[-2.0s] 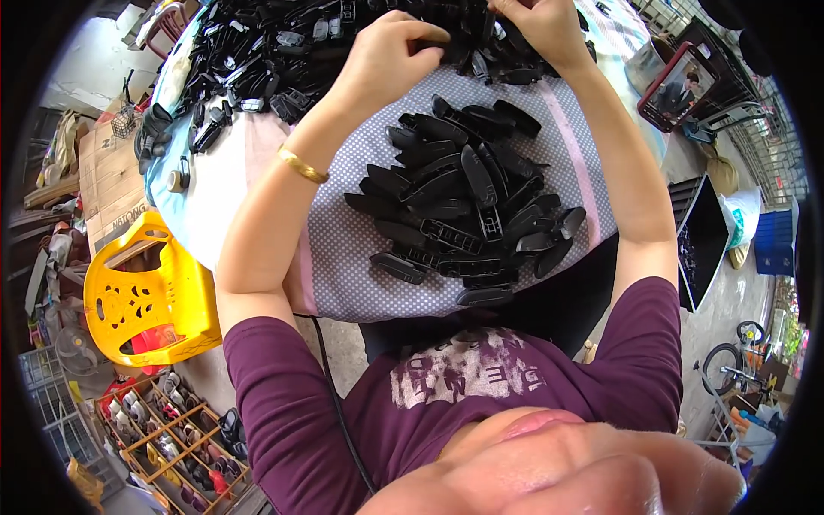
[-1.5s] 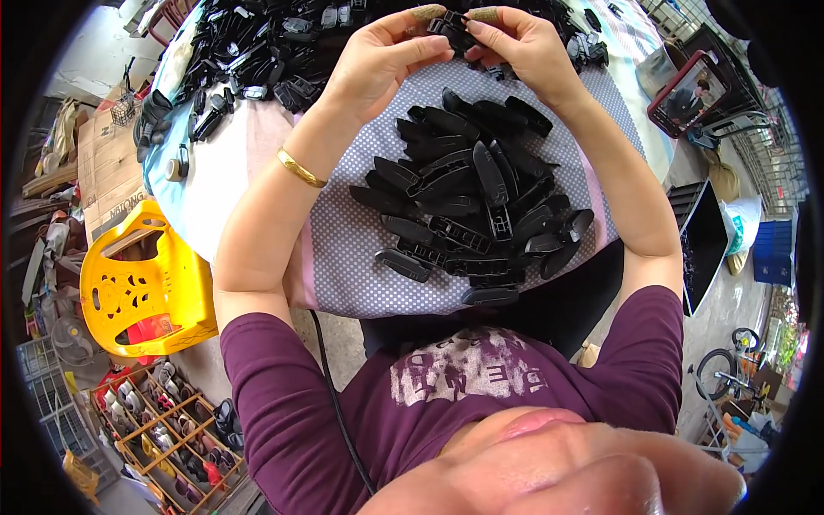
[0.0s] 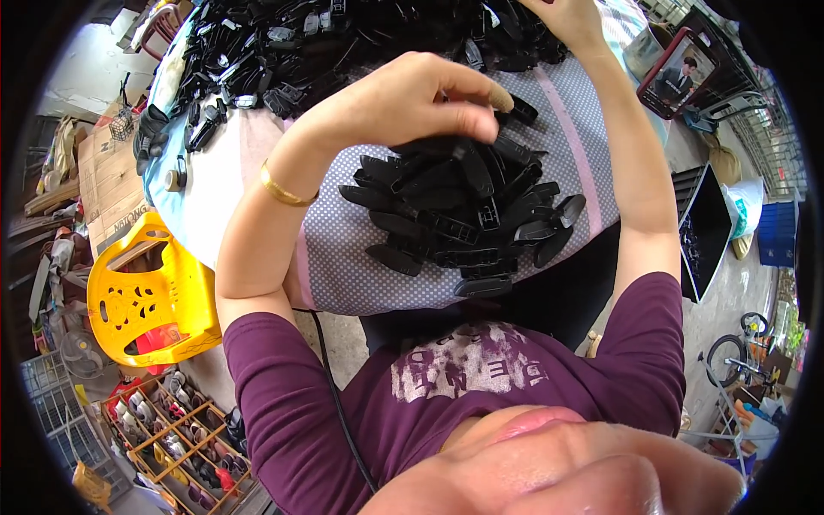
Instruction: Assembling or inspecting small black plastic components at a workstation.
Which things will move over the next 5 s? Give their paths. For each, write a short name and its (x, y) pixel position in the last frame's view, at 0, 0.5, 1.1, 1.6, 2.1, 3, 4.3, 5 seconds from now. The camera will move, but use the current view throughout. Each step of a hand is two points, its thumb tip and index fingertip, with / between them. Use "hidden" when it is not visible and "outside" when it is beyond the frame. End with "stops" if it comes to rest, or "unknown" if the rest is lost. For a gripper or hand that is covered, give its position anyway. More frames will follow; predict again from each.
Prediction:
black plastic clip: hidden (468, 30) (442, 9) (444, 14) (447, 17) (492, 157) stops
black plastic clip: hidden hidden hidden hidden hidden (517, 65) (456, 6) (494, 18)
left hand: (485, 130)/(502, 96) (464, 34)/(475, 22) (424, 18)/outside (427, 17)/(429, 0) (415, 7)/outside (505, 68)/(501, 52) (436, 6)/outside (468, 32)/(486, 2)
right hand: outside outside (456, 23)/outside (445, 26)/(446, 4) (436, 45)/(443, 41) (502, 10)/(507, 3) (460, 16)/outside outside

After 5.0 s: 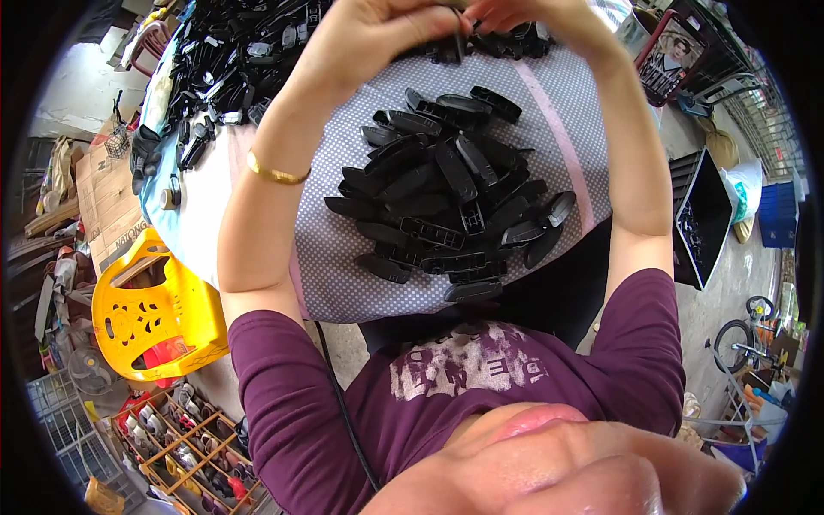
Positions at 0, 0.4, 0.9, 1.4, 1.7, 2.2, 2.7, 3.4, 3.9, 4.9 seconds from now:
black plastic clip: (463, 18) (446, 171) stops
black plastic clip: hidden hidden hidden (419, 16) (414, 13) (412, 10) (412, 10) (416, 8) (432, 6) (514, 148)
left hand: (440, 34)/(457, 2) (431, 55)/(422, 46) (429, 50)/(409, 39) (403, 16)/(405, 6) (396, 16)/(396, 3) (394, 15)/outside (393, 15)/outside (396, 13)/outside outside (447, 59)/(457, 45)
right hand: outside (487, 2)/outside (499, 8)/(500, 1) outside (435, 5)/(425, 9) (434, 5)/(426, 5) (435, 5)/(425, 10) (434, 7)/(426, 8) (423, 24)/(421, 18) outside

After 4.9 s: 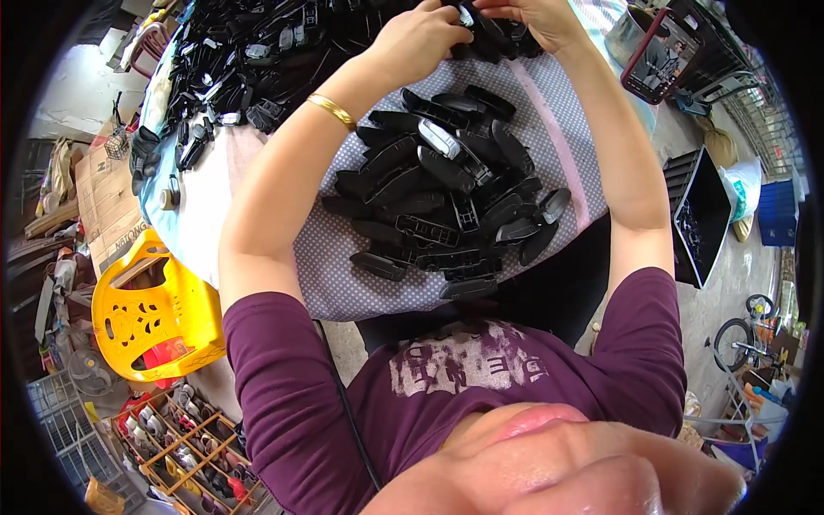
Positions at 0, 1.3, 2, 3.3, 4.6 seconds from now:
black plastic clip: (465, 18) (427, 2) (424, 12) (431, 143) (431, 143)
black plastic clip: hidden hidden hidden (437, 7) (488, 92)
left hand: (446, 57)/(456, 43) (407, 2)/outside outside outside (498, 102)/(502, 85)
right hand: outside (429, 13)/outside (417, 33)/(418, 29) outside outside

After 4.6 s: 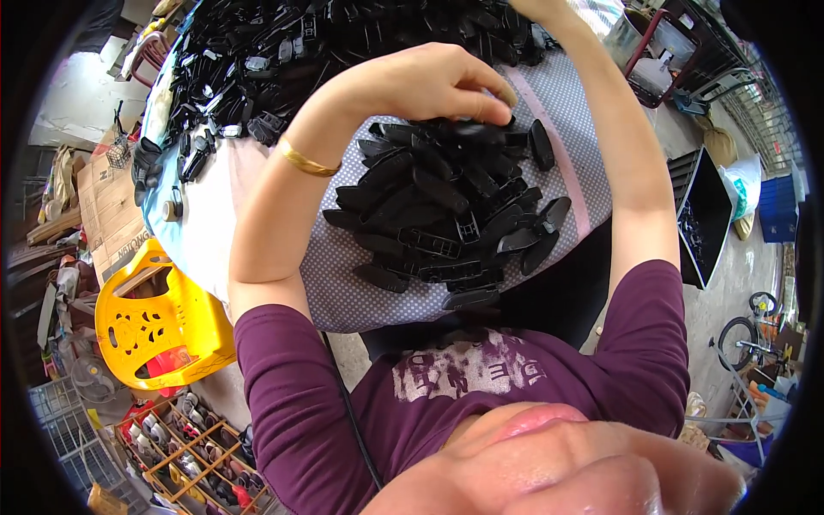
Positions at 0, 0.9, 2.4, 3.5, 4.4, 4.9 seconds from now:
black plastic clip: hidden (415, 33) (429, 12) hidden hidden hidden
left hand: (497, 113)/(501, 95) (429, 46)/(428, 27) (414, 12)/outside outside (390, 4)/outside outside
right hand: outside outside outside outside outside (399, 28)/(409, 41)

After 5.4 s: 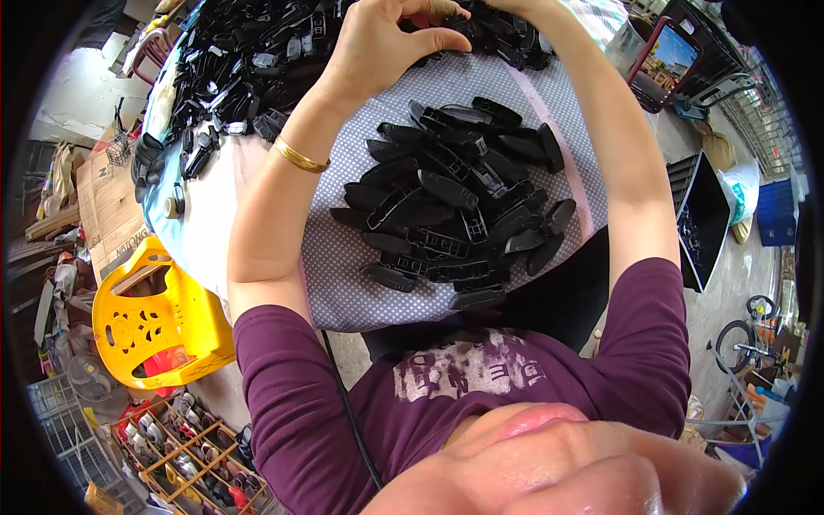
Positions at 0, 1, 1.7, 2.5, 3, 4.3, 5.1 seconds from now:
black plastic clip: hidden (430, 26) (439, 16) (429, 13) (546, 146) (545, 136) (545, 136)
left hand: (448, 46)/outside (419, 42)/(429, 18) (420, 12)/outside outside (498, 175)/(541, 142) outside/(442, 4) (422, 19)/outside
right hand: outside outside (442, 3)/outside (416, 30)/(421, 33) outside outside outside/(448, 7)

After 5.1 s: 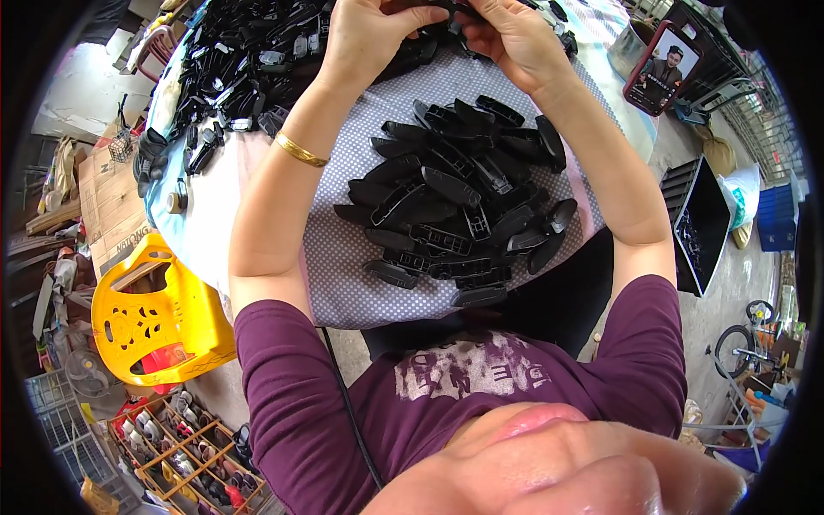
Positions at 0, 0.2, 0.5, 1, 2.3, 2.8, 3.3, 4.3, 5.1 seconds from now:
small heap of black plastic clips: (456, 202) (456, 202) (456, 202) (456, 202) (515, 278) hidden hidden hidden hidden
bunch of loose black plastic parts: hidden hidden hidden hidden hidden hidden (425, 43) (405, 81) (422, 125)
left hand: (430, 19)/outside (430, 12)/outside (418, 2)/outside (440, 13)/outside (520, 201)/(510, 177) (577, 335)/(589, 312) (349, 157)/(338, 130) (478, 179)/(488, 149) (379, 9)/outside
right hand: outside/(455, 8) outside/(450, 13) (436, 26)/(434, 29) (436, 28)/(420, 20) (533, 248)/(499, 179) (596, 266)/(593, 265) (537, 24)/(537, 6) (372, 31)/(381, 11) outside

